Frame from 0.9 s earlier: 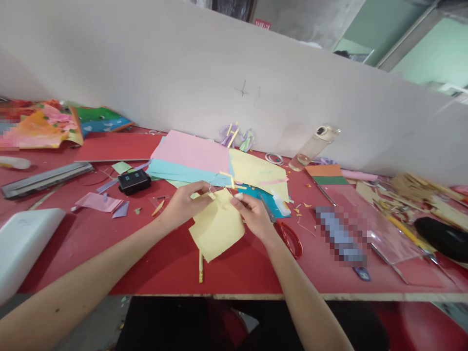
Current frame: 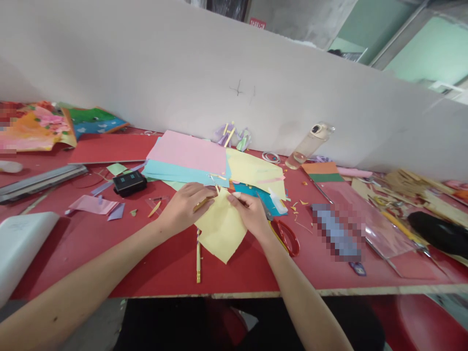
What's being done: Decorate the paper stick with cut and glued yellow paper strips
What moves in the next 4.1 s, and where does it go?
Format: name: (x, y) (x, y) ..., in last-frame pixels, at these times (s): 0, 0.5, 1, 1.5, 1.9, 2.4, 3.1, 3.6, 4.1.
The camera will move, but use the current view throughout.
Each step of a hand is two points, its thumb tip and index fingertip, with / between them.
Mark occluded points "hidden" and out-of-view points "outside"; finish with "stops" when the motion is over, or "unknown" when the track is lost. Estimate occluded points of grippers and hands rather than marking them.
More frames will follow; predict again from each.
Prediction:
yellow paper sheet: (222, 226) (225, 233) (223, 243) (224, 237) (227, 219) (222, 222) (215, 228) stops
left hand: (212, 201)/(217, 198) (207, 189)/(212, 178) (213, 193)/(213, 193) (211, 191)/(211, 191) (197, 176)/(197, 180) (195, 174)/(195, 177) (208, 187)/(206, 192) (210, 190)/(208, 194) (214, 194)/(211, 191)
right hand: (228, 196)/(225, 202) (228, 202)/(228, 206) (225, 209)/(222, 206) (225, 207)/(221, 206) (238, 196)/(237, 198) (235, 201)/(233, 197) (223, 203)/(219, 196) (222, 202)/(220, 201) (222, 202)/(221, 200)

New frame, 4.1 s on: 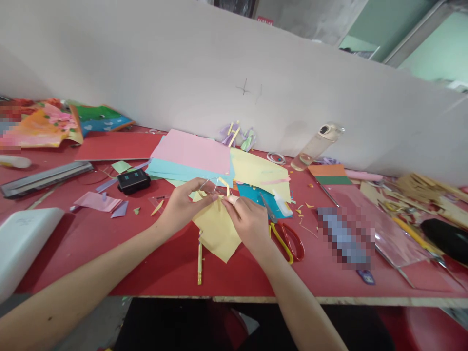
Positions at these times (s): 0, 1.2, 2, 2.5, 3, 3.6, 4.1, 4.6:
left hand: (218, 194)/(214, 191) (209, 188)/(208, 182) (210, 192)/(208, 189) (216, 204)/(215, 203) (211, 188)/(206, 186) (211, 189)/(208, 187) (213, 198)/(210, 197) (210, 185)/(207, 187)
right hand: (225, 202)/(224, 201) (227, 204)/(224, 205) (232, 202)/(230, 206) (232, 202)/(231, 204) (231, 202)/(228, 202) (231, 203)/(229, 204) (234, 204)/(233, 207) (231, 202)/(228, 202)

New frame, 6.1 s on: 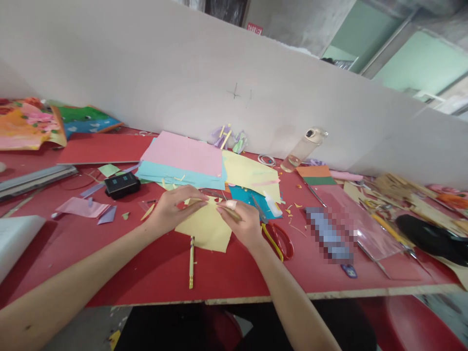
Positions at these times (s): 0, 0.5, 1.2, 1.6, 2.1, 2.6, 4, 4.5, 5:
yellow paper sheet: (206, 225) (212, 220) (201, 225) (185, 228) (172, 229) (169, 232) (176, 229) (191, 228) (205, 224)
scissors with yellow and red handles: (273, 236) (273, 236) (268, 231) (270, 263) (256, 265) (250, 255) (248, 248) (279, 250) (262, 229)
left hand: (205, 202)/(208, 201) (207, 204)/(214, 204) (229, 200)/(233, 207) (221, 202)/(228, 212) (218, 204)/(223, 211) (219, 210)/(225, 219) (218, 206)/(224, 212) (222, 195)/(229, 201) (222, 198)/(229, 201)
right hand: (220, 209)/(218, 207) (226, 212)/(224, 210) (275, 241)/(274, 227) (260, 267)/(261, 246) (245, 278)/(245, 248) (241, 266)/(237, 240) (241, 265)/(243, 243) (270, 239)/(266, 237) (258, 229)/(265, 223)

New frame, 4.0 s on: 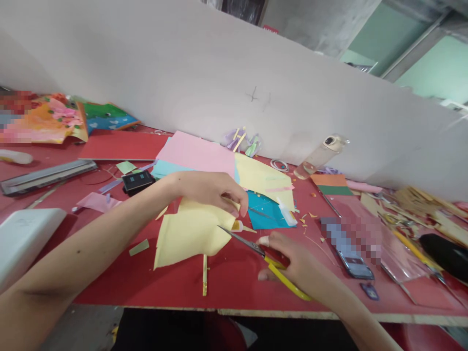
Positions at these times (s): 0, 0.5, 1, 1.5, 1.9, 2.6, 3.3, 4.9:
yellow paper sheet: (194, 233) (209, 234) (224, 230) (227, 232) (239, 245) (231, 236) (235, 243) (238, 220)
scissors with yellow and red handles: (271, 261) (304, 266) (280, 240) (299, 244) (299, 244) (299, 244) (299, 244) (291, 317)
left hand: (238, 212)/(243, 219) (243, 201)/(248, 208) (242, 204)/(249, 208) (245, 203)/(265, 209) (235, 220)/(242, 218) (230, 228)/(235, 224) (230, 232)/(236, 234) (227, 222)/(231, 198)
right hand: (257, 276)/(257, 252) (287, 250)/(280, 247) (271, 238)/(278, 231) (277, 229)/(278, 217) (253, 227)/(255, 214) (238, 229)/(238, 216) (238, 231)/(237, 224) (289, 329)/(266, 294)

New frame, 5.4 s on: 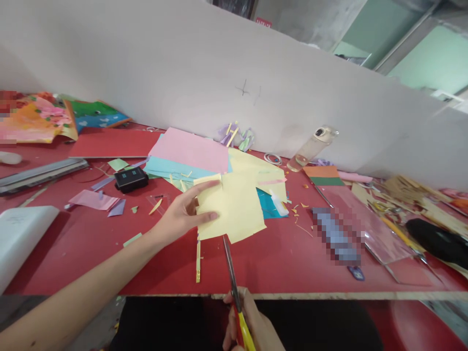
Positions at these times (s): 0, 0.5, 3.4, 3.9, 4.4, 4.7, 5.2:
yellow paper sheet: (230, 209) (233, 216) (236, 223) (233, 222) (235, 220) (224, 219) (224, 221)
scissors with yellow and red handles: (237, 305) hidden hidden hidden (229, 273) (229, 271) (232, 268)
left hand: (217, 213)/(218, 183) (221, 224)/(225, 190) (226, 243)/(233, 196) stops

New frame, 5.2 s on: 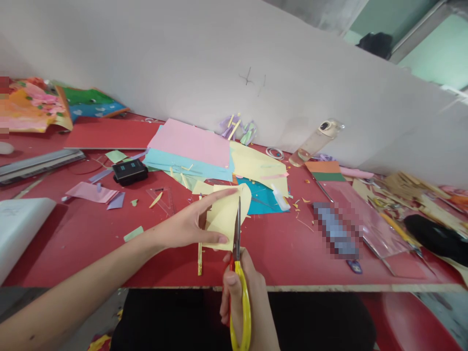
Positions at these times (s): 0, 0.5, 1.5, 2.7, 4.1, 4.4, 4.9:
yellow paper sheet: (227, 215) (224, 221) (225, 228) (232, 220) (226, 209) stops
scissors with yellow and red handles: (237, 264) (238, 260) (256, 246) (288, 251) (244, 273) stops
left hand: (229, 241)/(237, 191) (230, 246)/(238, 192) (229, 256)/(242, 199) (225, 222)/(232, 185) (221, 208)/(222, 193) (221, 209)/(221, 195) (221, 209)/(222, 197)
right hand: (226, 266)/(225, 262) (230, 262)/(224, 250) (250, 240)/(241, 241) (256, 237)/(268, 231) (227, 280)/(233, 258) (230, 269)/(232, 260) (226, 269)/(232, 262)

